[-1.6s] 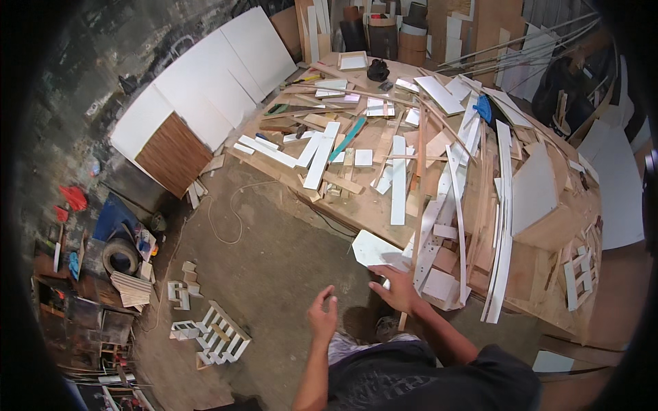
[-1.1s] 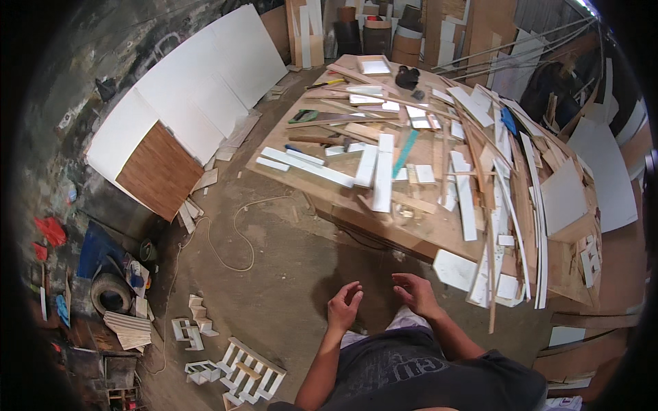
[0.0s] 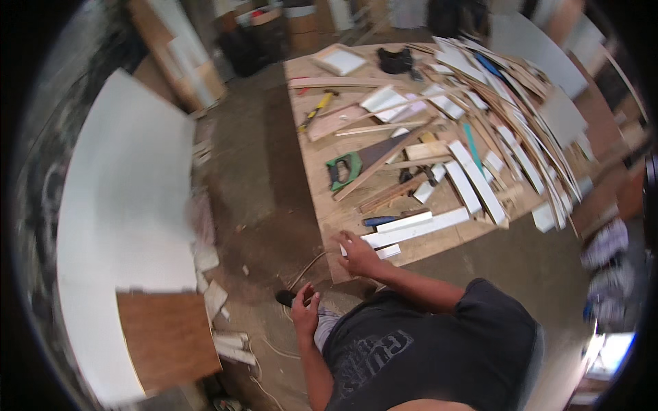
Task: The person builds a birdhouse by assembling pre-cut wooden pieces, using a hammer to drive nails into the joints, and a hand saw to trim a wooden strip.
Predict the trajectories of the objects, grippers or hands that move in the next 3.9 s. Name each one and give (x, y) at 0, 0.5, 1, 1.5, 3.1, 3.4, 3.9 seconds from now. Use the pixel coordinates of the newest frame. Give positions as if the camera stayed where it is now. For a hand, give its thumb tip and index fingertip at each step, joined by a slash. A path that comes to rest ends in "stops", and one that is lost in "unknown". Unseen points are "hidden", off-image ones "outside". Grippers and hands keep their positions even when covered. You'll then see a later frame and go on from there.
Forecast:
thin reddish-brown strip: (334, 111) (334, 111) (334, 111) (334, 111) (348, 94) (347, 98) (338, 106)
left hand: (315, 294)/(309, 285) (292, 250)/(297, 243) (324, 227)/(329, 218) (324, 209)/(328, 202) (315, 128)/(319, 120) (318, 126)/(325, 119) (323, 127)/(329, 129)
right hand: (337, 258)/(332, 237) (323, 251)/(336, 232) (347, 230)/(365, 216) (373, 211)/(385, 199) (331, 129)/(335, 128) (339, 134)/(344, 134) (323, 143)/(334, 138)

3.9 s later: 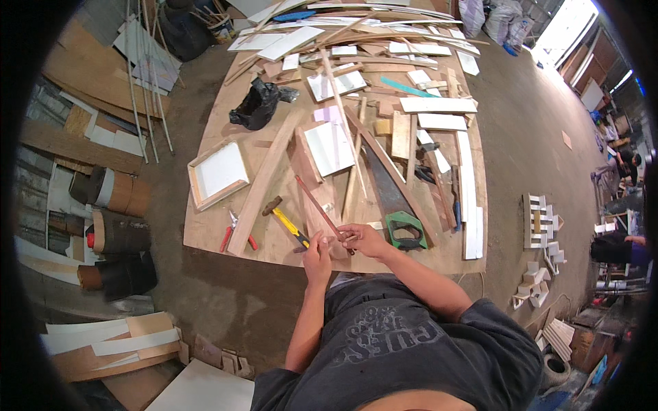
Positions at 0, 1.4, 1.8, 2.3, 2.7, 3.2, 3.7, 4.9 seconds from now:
hand saw with green handle: (391, 197) (387, 204) (404, 203) (424, 220) (457, 226) (513, 210) (538, 171) (519, 37)
thin reddish-brown strip: (323, 213) (383, 257) (399, 251) (399, 248) (434, 234) (506, 220) (523, 163) (510, 33)
left hand: (325, 239)/(324, 231) (381, 272)/(378, 272) (388, 267)/(386, 265) (390, 268)/(388, 267) (418, 264)/(414, 264) (484, 248)/(480, 247) (506, 192)/(502, 193) (505, 50)/(503, 52)
right hand: (345, 245)/(338, 230) (400, 249)/(398, 236) (409, 245)/(412, 235) (436, 260)/(437, 256) (466, 263)/(466, 262) (513, 249)/(516, 245) (536, 196)/(537, 197) (525, 48)/(526, 52)

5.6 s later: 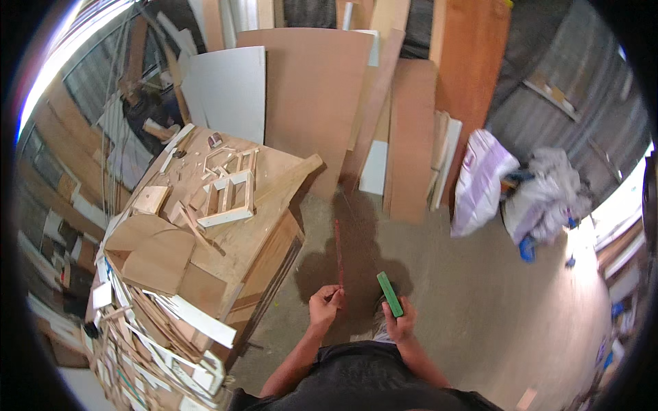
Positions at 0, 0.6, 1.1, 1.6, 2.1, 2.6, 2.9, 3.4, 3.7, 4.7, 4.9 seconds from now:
hand saw with green handle: (378, 267) (358, 149) (317, 125) (271, 139) (246, 163) (248, 170) (247, 165) stops
thin reddish-brown strip: (339, 265) (327, 160) (294, 142) (274, 151) (253, 179) (251, 180) (254, 176) stops
long pale wooden strip: (191, 223) (191, 223) (191, 223) (191, 223) (191, 223) (191, 223) (191, 223) (191, 223) (191, 223) (195, 191) (213, 170)
left hand: (342, 289)/(342, 290) (339, 184)/(340, 187) (313, 159)/(314, 162) (294, 164)/(295, 166) (270, 189)/(272, 190) (278, 192)/(274, 196) (285, 194)/(274, 196) (255, 232)/(249, 232) (227, 265)/(216, 269) (240, 241)/(232, 244) (252, 213)/(242, 214)
right hand: (384, 304)/(392, 304) (376, 168)/(383, 169) (340, 132)/(345, 133) (299, 134)/(299, 133) (274, 162)/(268, 164) (286, 177)/(274, 176) (286, 173)/(272, 171) (259, 201)/(247, 200) (235, 244)/(225, 243) (225, 227)/(227, 226) (239, 205)/(243, 204)

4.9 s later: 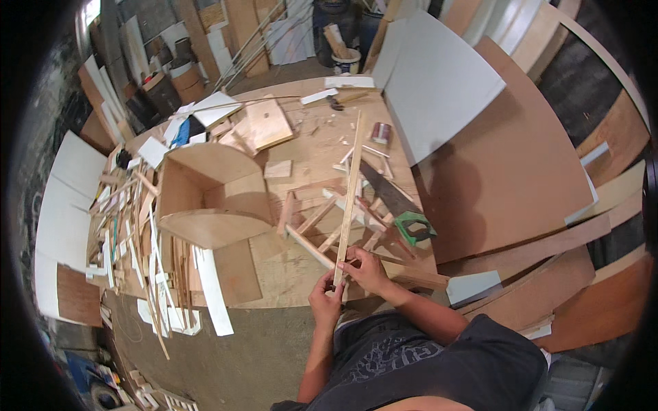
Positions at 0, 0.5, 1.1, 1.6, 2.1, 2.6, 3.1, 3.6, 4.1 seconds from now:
long pale wooden strip: (350, 200) (443, 194) (422, 175) (384, 162) (349, 157) (343, 134) (329, 120) (335, 109) (344, 115)
house-shaped wooden frame: (368, 164) (368, 164) (368, 164) (368, 164) (349, 169) (342, 146) (335, 139) (332, 138) (334, 143)
left hand: (342, 282)/(333, 270) (428, 269)/(422, 259) (431, 248)/(422, 234) (410, 229)/(398, 219) (394, 207)/(379, 206) (377, 187)/(364, 182) (365, 167)/(355, 164) (362, 154)/(351, 149) (362, 160)/(350, 163)
right hand: (339, 264)/(345, 259) (438, 235)/(432, 232) (426, 220)/(423, 219) (399, 181)/(396, 180) (371, 180)/(371, 171) (364, 148)/(359, 140) (346, 134)/(338, 132) (343, 120)/(339, 124) (341, 116)/(342, 118)

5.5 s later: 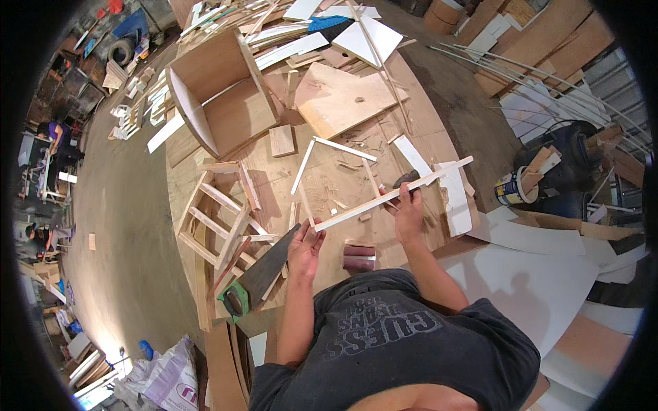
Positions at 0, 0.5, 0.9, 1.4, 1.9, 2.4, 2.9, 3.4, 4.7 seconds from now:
long pale wooden strip: (394, 193) (399, 184) (400, 186) (401, 199) (404, 203) (390, 199) (389, 194) (395, 192) (372, 185)
house-shaped wooden frame: (335, 175) (332, 162) (328, 161) (331, 174) (342, 176) (336, 183) (341, 182) (336, 184) (330, 172)
left hand: (313, 228)/(312, 219) (309, 224)/(306, 212) (306, 223)/(302, 211) (313, 226)/(308, 215) (323, 220)/(320, 210) stops
right hand: (404, 185)/(402, 185) (408, 176)/(408, 173) (405, 182)/(402, 179) (384, 202)/(376, 197) (385, 206)/(379, 199) (377, 200)/(370, 199) (383, 192)/(375, 193) (376, 198)/(369, 201) (372, 190)/(371, 179)

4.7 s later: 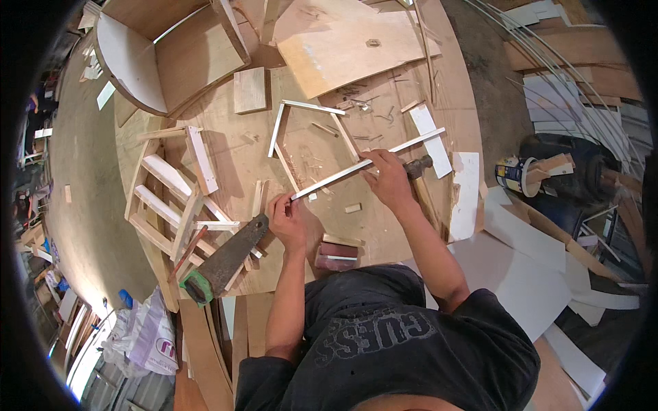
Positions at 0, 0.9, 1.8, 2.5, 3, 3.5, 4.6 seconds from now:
long pale wooden strip: (367, 163) (381, 157) stops
left hand: (295, 201)/(291, 192) (298, 183)/(291, 182) (298, 193)/(288, 187) stops
right hand: (366, 170)/(366, 156) (383, 160)/(379, 154) (369, 167)/(367, 159) stops

